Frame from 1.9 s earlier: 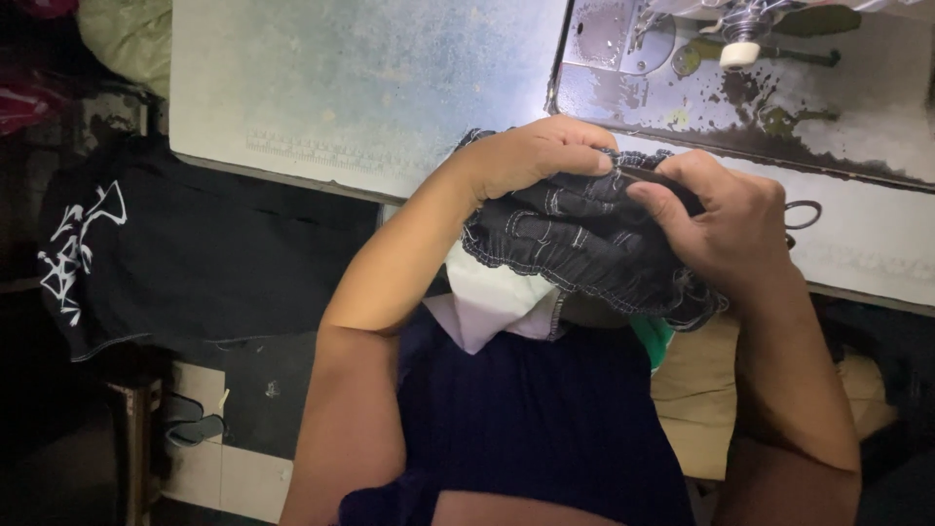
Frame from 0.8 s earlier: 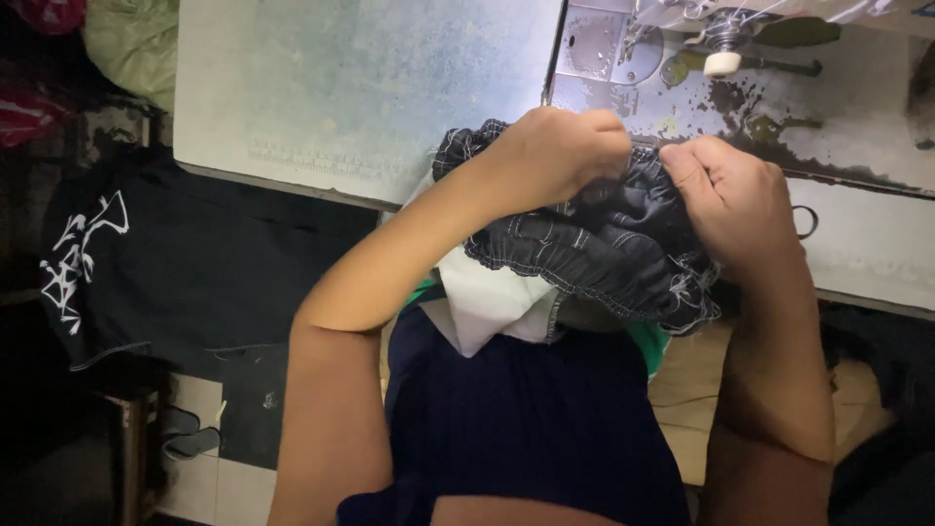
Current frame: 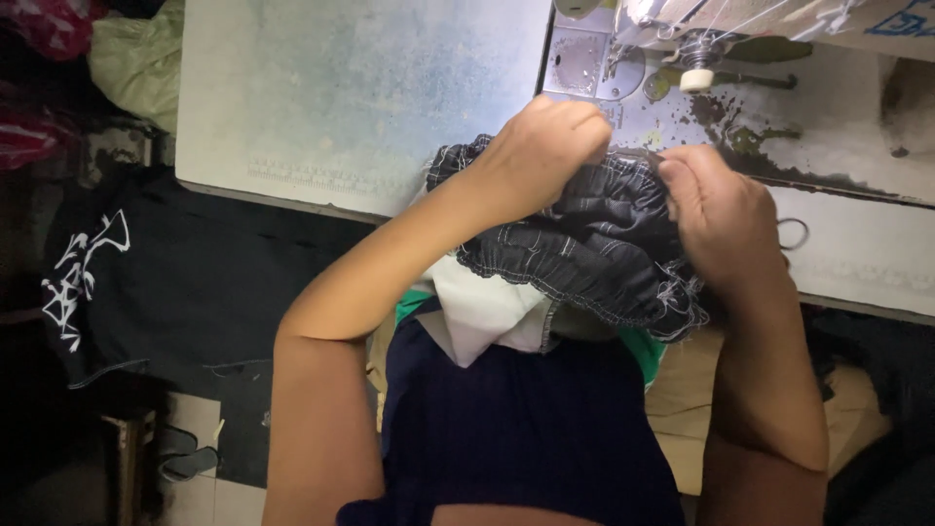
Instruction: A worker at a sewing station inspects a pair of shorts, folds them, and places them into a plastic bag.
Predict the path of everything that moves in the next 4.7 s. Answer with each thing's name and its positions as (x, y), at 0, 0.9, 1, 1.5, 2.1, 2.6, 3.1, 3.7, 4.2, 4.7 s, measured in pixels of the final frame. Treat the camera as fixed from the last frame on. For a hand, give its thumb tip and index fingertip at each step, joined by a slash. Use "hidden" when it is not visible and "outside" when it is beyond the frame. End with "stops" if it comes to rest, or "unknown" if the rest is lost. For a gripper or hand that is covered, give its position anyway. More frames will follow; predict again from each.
metal scissors: (745, 219) (684, 208) (683, 206) (686, 211) (700, 225) (700, 224) (696, 222) (695, 227) (697, 227) (702, 216)
left hand: (573, 143)/(584, 158) (583, 144)/(584, 151) (599, 152)/(596, 148) (571, 180)/(607, 133) (576, 173)/(603, 138) (572, 173)/(601, 139) (576, 175)/(605, 147) (575, 175)/(600, 145) (576, 173)/(598, 144) (580, 165)/(599, 143)
right hand: (668, 168)/(663, 175) (608, 185)/(641, 186) (606, 184)/(639, 188) (603, 197)/(638, 194) (609, 205)/(645, 211) (607, 202)/(646, 213) (610, 204)/(638, 207) (611, 204)/(641, 212) (607, 202)/(642, 212) (618, 210)/(637, 202)

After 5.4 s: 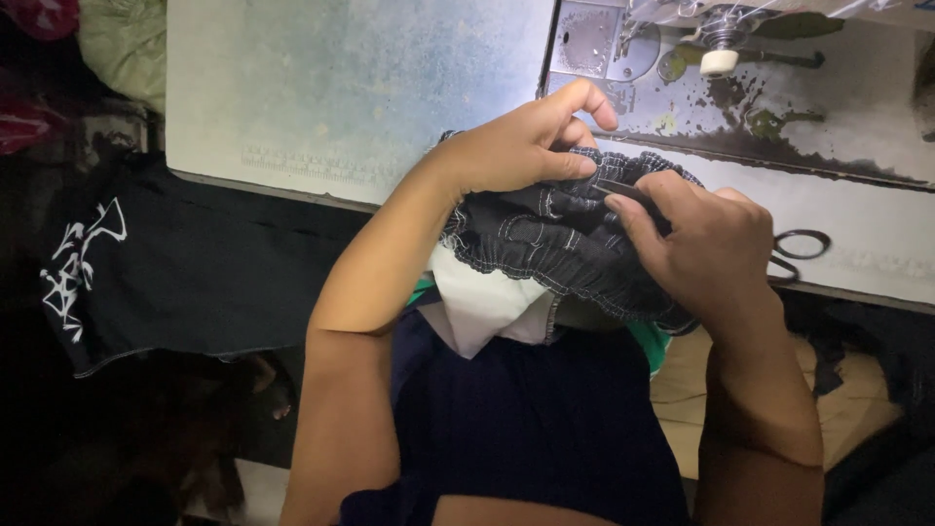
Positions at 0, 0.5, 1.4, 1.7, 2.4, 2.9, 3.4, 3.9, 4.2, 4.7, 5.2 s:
metal scissors: (710, 222) (779, 192) stops
left hand: (592, 166)/(609, 136) (583, 190)/(604, 144) (587, 198)/(596, 144) (598, 201)/(604, 159) (563, 145)/(559, 166) (545, 144)/(554, 168) (553, 159)/(566, 155) (564, 160)/(562, 177) (572, 157)/(566, 173) (551, 146)/(557, 168) (569, 152)/(586, 157)
right hand: (616, 200)/(647, 206) (725, 130)/(731, 122) (652, 170)/(654, 191) (626, 196)/(649, 116) (605, 170)/(605, 145) (614, 172)/(618, 142) (726, 158)/(758, 139) (635, 174)/(629, 182) (639, 164)/(629, 181) (745, 192)/(785, 145) (727, 176)/(739, 191)

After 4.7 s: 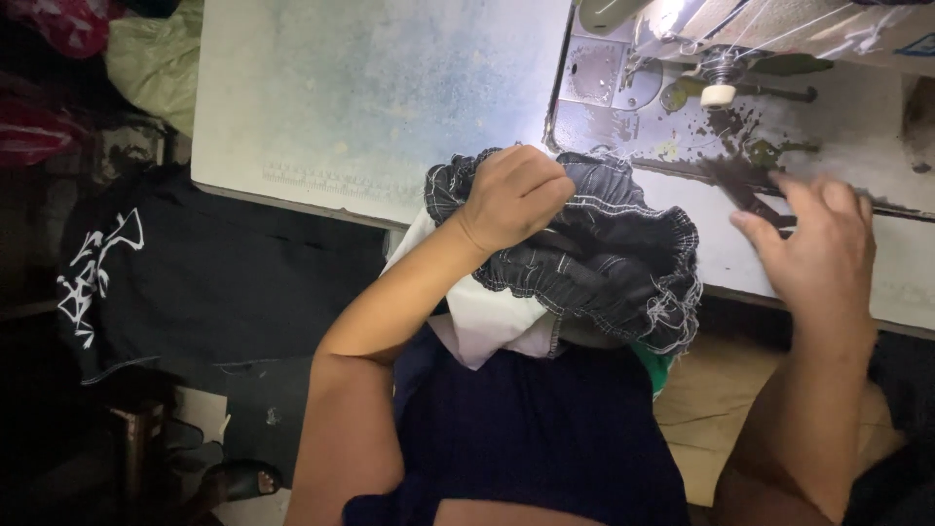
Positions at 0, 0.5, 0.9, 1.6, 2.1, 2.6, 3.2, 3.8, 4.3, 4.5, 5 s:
metal scissors: (764, 209) (771, 219) (715, 212) (741, 203) (735, 203) (725, 203) (766, 190) (729, 214) stops
left hand: (556, 170)/(561, 190) (573, 176)/(589, 181) (549, 177)/(566, 187) (569, 178)/(574, 186) (574, 178)/(572, 185) (566, 176)/(573, 184) (561, 173)/(573, 186) (555, 175)/(576, 176) (558, 173)/(568, 180) (566, 175)/(564, 181) (571, 194)/(576, 170)
right hand: (740, 217)/(777, 174) (722, 202)/(734, 216) (732, 156)/(715, 182) (623, 189)/(661, 193) (617, 186)/(655, 202) (627, 191)/(652, 186) (690, 149)/(700, 150) (619, 181)/(609, 174) (608, 148)/(616, 194) (618, 162)/(626, 186) (585, 238)/(593, 173)

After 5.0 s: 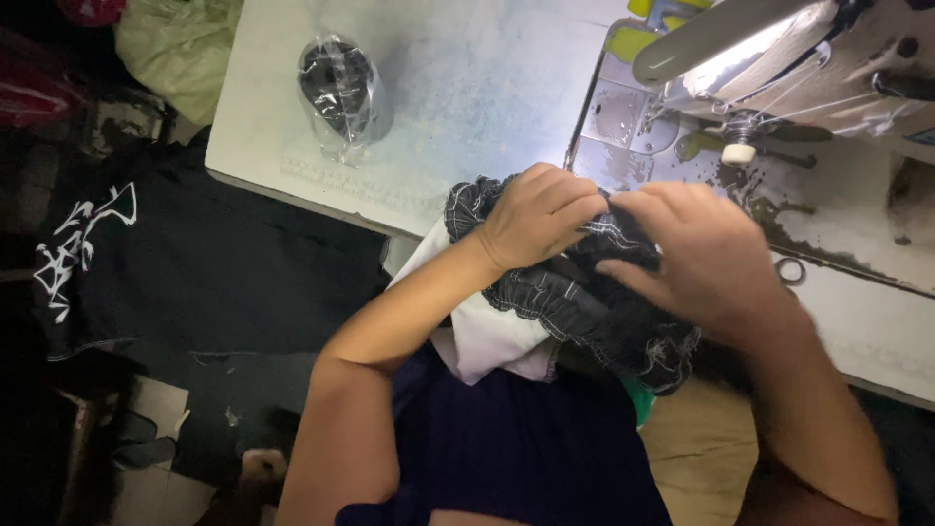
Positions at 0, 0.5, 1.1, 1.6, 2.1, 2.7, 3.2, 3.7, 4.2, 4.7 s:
black shorts with white stitching: (565, 288) (554, 289) (561, 290) (563, 293) (568, 297) (565, 286) (544, 279) (567, 287) (551, 289) (541, 292)
left hand: (596, 227)/(601, 205) (597, 213)/(601, 199) (587, 233)/(599, 215) (593, 242)/(600, 216) (601, 226)/(612, 210) (566, 227)/(588, 203) (570, 221)/(567, 212) (569, 227)/(580, 216) (572, 242)/(577, 213) (575, 243)/(569, 215)
right hand: (603, 270)/(616, 209) (606, 232)/(603, 239) (638, 217)/(636, 241) (645, 244)/(635, 255) (615, 233)/(627, 244) (628, 287)/(634, 267) (582, 246)/(592, 202) (633, 219)/(628, 222) (608, 215)/(605, 210) (592, 204)/(598, 218)

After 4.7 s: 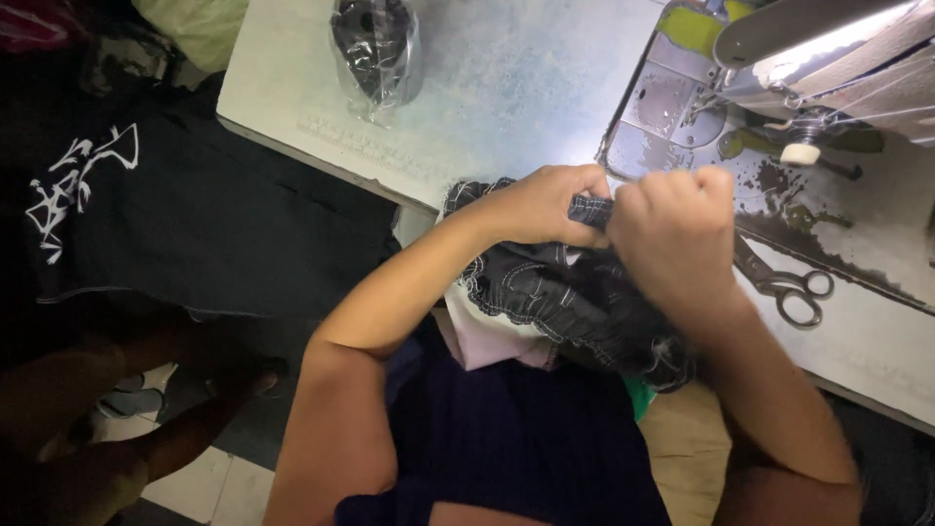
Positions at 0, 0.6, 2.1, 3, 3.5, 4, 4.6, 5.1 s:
black shorts with white stitching: (560, 286) (568, 285) (567, 287) (559, 284) (559, 284) (559, 284) (530, 278) (539, 276)
metal scissors: (758, 270) (758, 270) (717, 247) (811, 271) (790, 293) stops
black thread cone in clear plastic: (375, 47) (375, 47) (375, 47) (375, 47) (352, 46) (370, 56) (384, 7) (269, 15)
left hand: (610, 240)/(605, 209) (601, 201)/(605, 209) (605, 195)/(593, 210) (427, 54)/outside (356, 54)/(304, 10) (395, 84)/(323, 10) (434, 69)/outside (301, 20)/(297, 2)
right hand: (632, 200)/(638, 216) (631, 217)/(630, 212) (654, 220)/(669, 225) (779, 207)/(788, 208) unknown

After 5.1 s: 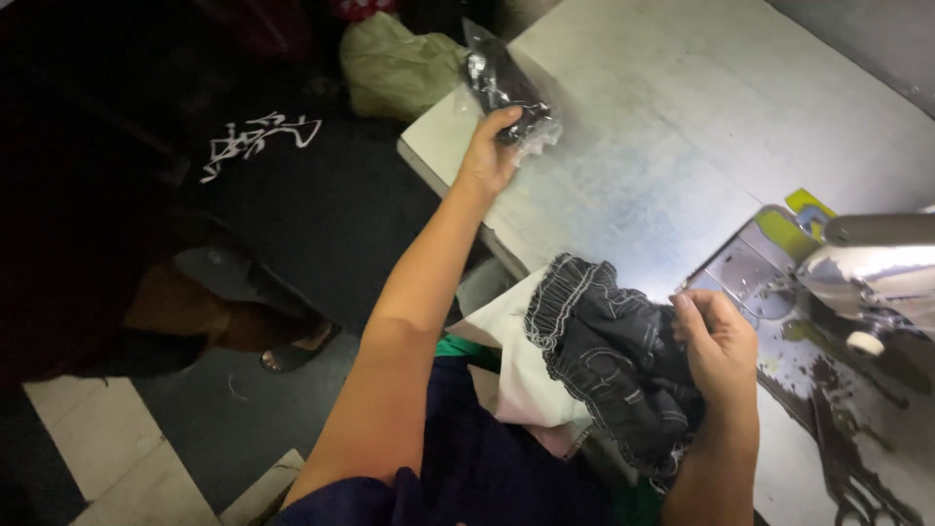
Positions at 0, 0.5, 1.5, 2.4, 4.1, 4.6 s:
black shorts with white stitching: (599, 365) (602, 365) (605, 362) (599, 355) hidden (636, 379)
black thread cone in clear plastic: (505, 94) (534, 107) (555, 145) (573, 140) outside outside
left hand: (526, 105)/(523, 95) (543, 153)/(553, 112) (537, 190)/(571, 157) (587, 188)/(578, 129) unknown
right hand: (681, 298)/(677, 301) (680, 301)/(677, 306) (681, 297)/(678, 305) (694, 293)/(685, 294) outside outside

